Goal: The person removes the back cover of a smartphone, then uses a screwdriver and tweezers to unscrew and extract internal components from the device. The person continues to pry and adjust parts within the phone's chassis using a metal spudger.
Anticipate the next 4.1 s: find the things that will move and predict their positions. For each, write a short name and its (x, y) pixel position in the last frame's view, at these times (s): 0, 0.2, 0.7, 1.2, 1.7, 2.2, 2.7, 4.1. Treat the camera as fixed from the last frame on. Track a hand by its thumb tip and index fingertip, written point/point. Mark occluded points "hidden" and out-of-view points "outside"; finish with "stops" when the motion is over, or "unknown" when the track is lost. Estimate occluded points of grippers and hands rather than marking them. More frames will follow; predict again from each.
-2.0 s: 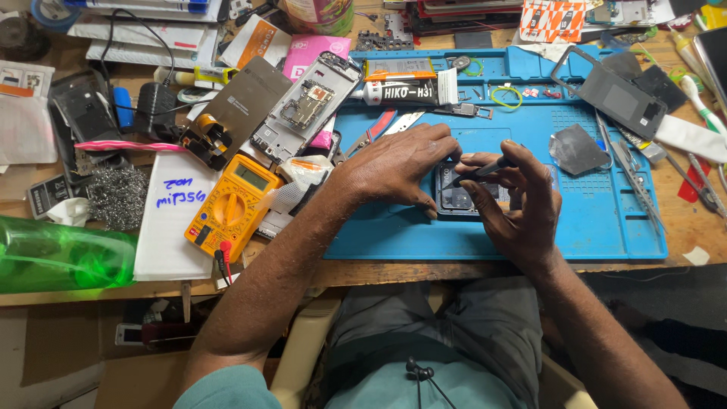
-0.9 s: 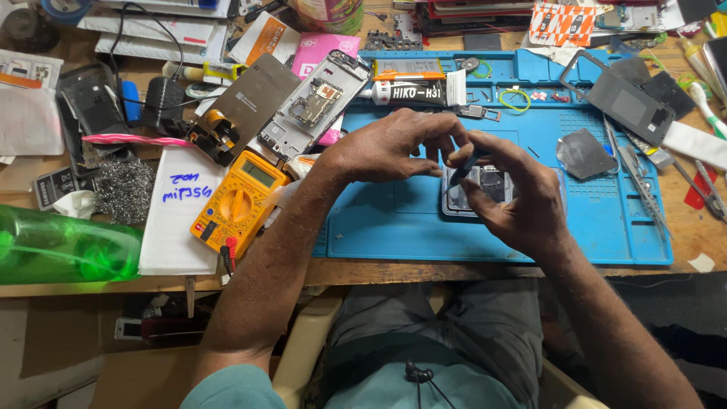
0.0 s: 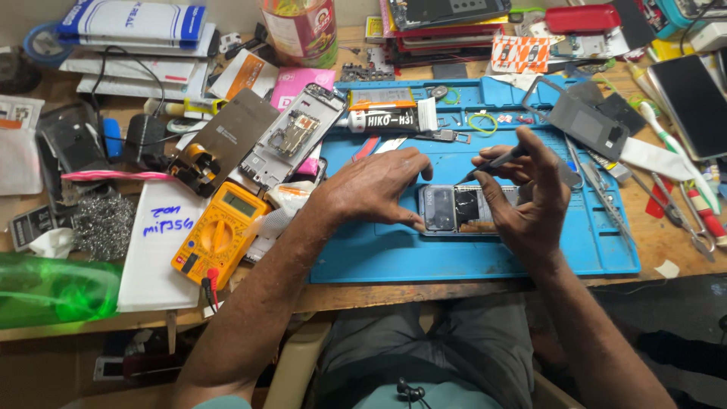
dark precision screwdriver: (495, 162) (495, 165) (493, 168) (475, 165) (484, 160) (501, 138) (496, 149) (445, 161)
left hand: (421, 231)/(424, 179) (419, 233)/(422, 181) (419, 236)/(420, 183) (430, 185)/(425, 163) (430, 171)/(425, 159) (440, 170)/(439, 158) (432, 160)/(440, 159) (419, 168)/(421, 166)
right hand: (477, 177)/(521, 128) (476, 181)/(514, 134) (472, 182)/(509, 136) (465, 180)/(485, 128) (465, 183)/(503, 119) (482, 150)/(539, 106) (472, 160)/(525, 117) (437, 181)/(447, 128)

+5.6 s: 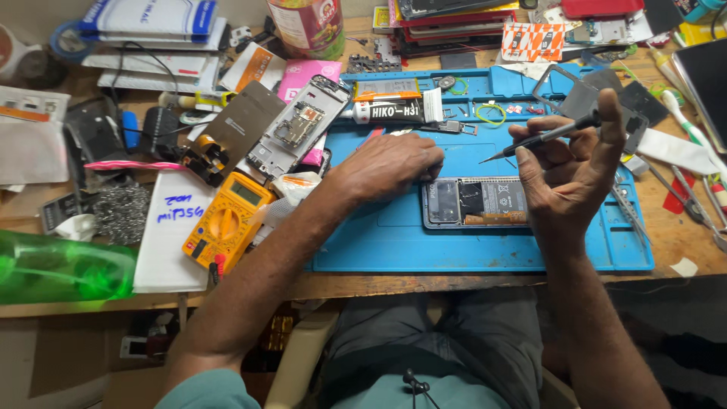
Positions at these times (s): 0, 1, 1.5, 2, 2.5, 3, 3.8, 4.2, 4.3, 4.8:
dark precision screwdriver: (541, 139) (526, 136) (557, 130) (621, 230) (642, 216) (664, 201) stops
perforated metal tweezers: (628, 209) (628, 209) (628, 209) (628, 209) hidden hidden (478, 147) (489, 159) stops
left hand: (423, 172)/(427, 172) (423, 166)/(427, 161) (431, 230)/(428, 163) (422, 232)/(422, 171) (429, 238)/(425, 169) (438, 242)/(432, 163) (442, 247)/(433, 163) stops
right hand: (523, 152)/(606, 114) (502, 148)/(581, 98) (531, 143)/(601, 93) (594, 229)/(605, 207) (631, 232)/(647, 205) (525, 178)/(538, 161) (461, 169)/(465, 161) (468, 180)/(467, 168) stops

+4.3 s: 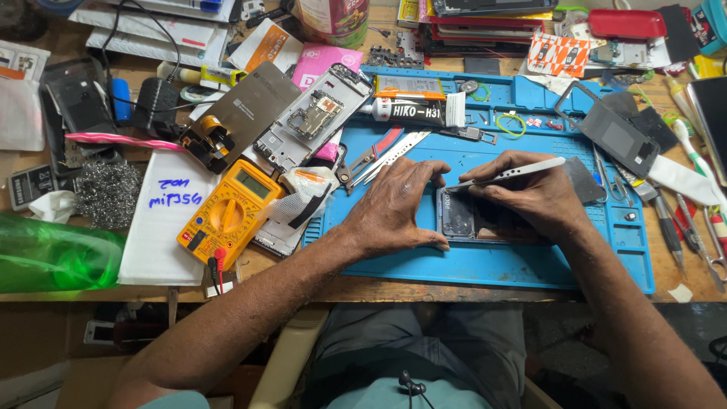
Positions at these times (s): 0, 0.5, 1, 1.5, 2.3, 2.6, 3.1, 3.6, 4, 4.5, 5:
perforated metal tweezers: (509, 174) (507, 170) (506, 171) (547, 152) (636, 243) (637, 244) (631, 241) (624, 239) stops
left hand: (447, 256)/(447, 170) (448, 256)/(447, 171) (446, 255)/(449, 171) (444, 248)/(448, 169) (410, 231)/(456, 208) (412, 225)/(458, 212) (408, 221)/(459, 215) (408, 223)/(452, 214) (411, 220)/(453, 213) (407, 228)/(470, 199) (430, 247)/(434, 172)
right hand: (479, 190)/(477, 177) (479, 189)/(477, 176) (474, 191)/(473, 180) (518, 167)/(518, 156) (559, 224)/(570, 219) (556, 225)/(567, 221) (554, 223)/(565, 218) (553, 222)/(563, 212) (554, 222)/(565, 214) (556, 221)/(568, 216) (570, 233)/(578, 230)

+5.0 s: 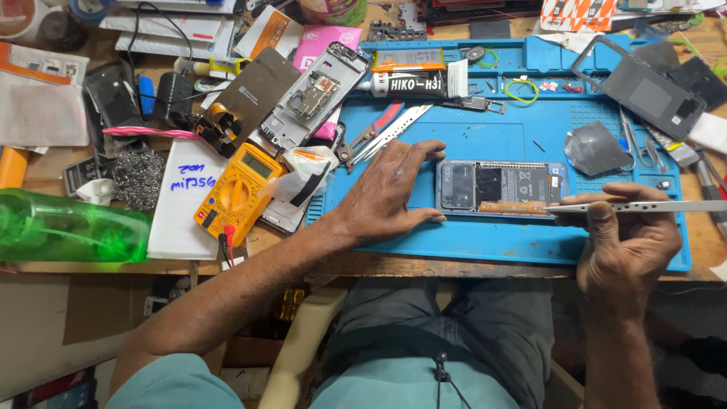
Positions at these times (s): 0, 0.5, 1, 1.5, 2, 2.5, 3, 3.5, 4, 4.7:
opened blue smartphone: (502, 190) (506, 192) (522, 179) (469, 217) (451, 216) (450, 212) (469, 200) (461, 189) stops
dark precision screwdriver: (710, 191) (710, 191) (710, 191) (710, 191) (710, 191) (710, 191) (660, 183) (614, 175) (588, 184) (561, 181)
perforated metal tweezers: (638, 207) (640, 208) (651, 213) (663, 219) (630, 226) (619, 215) (592, 191) stops
left hand: (441, 224)/(442, 146) (444, 226)/(446, 156) (449, 168)/(450, 113) (453, 170)/(463, 150) (465, 167)/(480, 153) (479, 220)/(489, 154) (474, 221)/(514, 163) (470, 214)/(500, 151) (472, 215)/(503, 153) (479, 214)/(508, 153)
right hand: (595, 205)/(607, 201) (640, 211)/(639, 201) (545, 186)/(547, 183) (637, 211)/(577, 216) (562, 221)/(564, 205) (569, 217)/(573, 204) (709, 196)/(726, 177) (602, 192)/(712, 153) (563, 192)/(639, 156) (546, 196)/(601, 147)

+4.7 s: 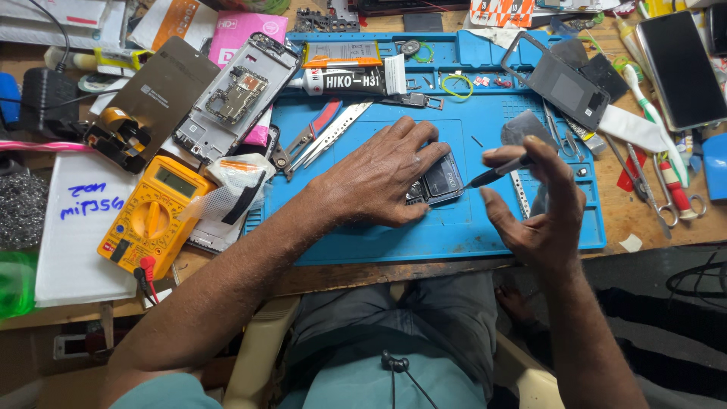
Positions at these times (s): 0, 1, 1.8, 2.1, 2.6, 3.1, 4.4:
dark precision screwdriver: (495, 174) (496, 160) (497, 160) (510, 159) (502, 198) stops
thin metal spudger with blade tip: (551, 125) hidden hidden hidden hidden hidden (600, 154)
left hand: (424, 209)/(446, 147) (484, 184)/(511, 124) (459, 168)/(493, 104) (454, 176)/(471, 137) (426, 205)/(442, 152) (438, 170)/(438, 118) (418, 212)/(442, 150)
right hand: (483, 189)/(528, 141) (476, 175)/(506, 130) (484, 172)/(524, 126) (505, 167)/(548, 125) (498, 172)/(511, 142) (521, 204)/(525, 179) (585, 153)/(592, 138)

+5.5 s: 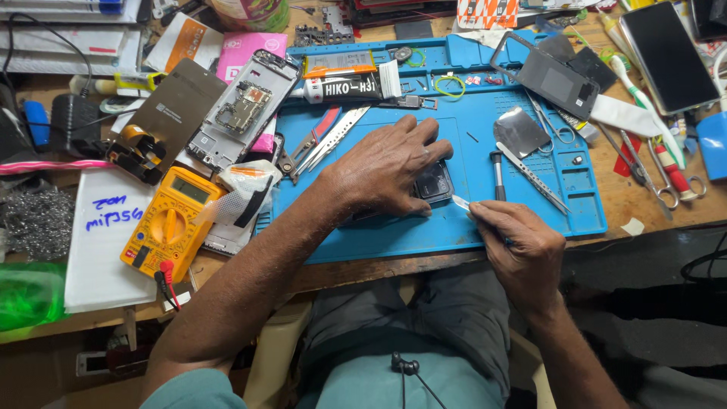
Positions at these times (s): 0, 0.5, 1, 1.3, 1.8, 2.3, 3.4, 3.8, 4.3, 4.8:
opened blue smartphone: (400, 195) (400, 194) (399, 193) (400, 193) (400, 192) (401, 194) (390, 199) (384, 193) (386, 187) (386, 187)
thin metal spudger with blade tip: (477, 212) (471, 211) (465, 223) (466, 218) (467, 215) (469, 218) (459, 218) (459, 217) (457, 211) (497, 187)
left hand: (423, 222)/(443, 156) (424, 221)/(443, 156) (423, 221)/(441, 156) (424, 220)/(443, 156) (424, 219)/(442, 155) (436, 206)/(450, 170) (446, 187)/(434, 186) (436, 187)/(436, 177) (440, 169)/(440, 161) (429, 113)/(426, 106)
right hand: (477, 217)/(476, 200) (479, 223)/(470, 203) (459, 229)/(459, 213) (463, 226)/(463, 211) (467, 227)/(464, 210) (463, 222)/(463, 207) (454, 228)/(452, 207) (452, 222)/(454, 209) (454, 217)/(451, 200) (496, 193)/(498, 176)

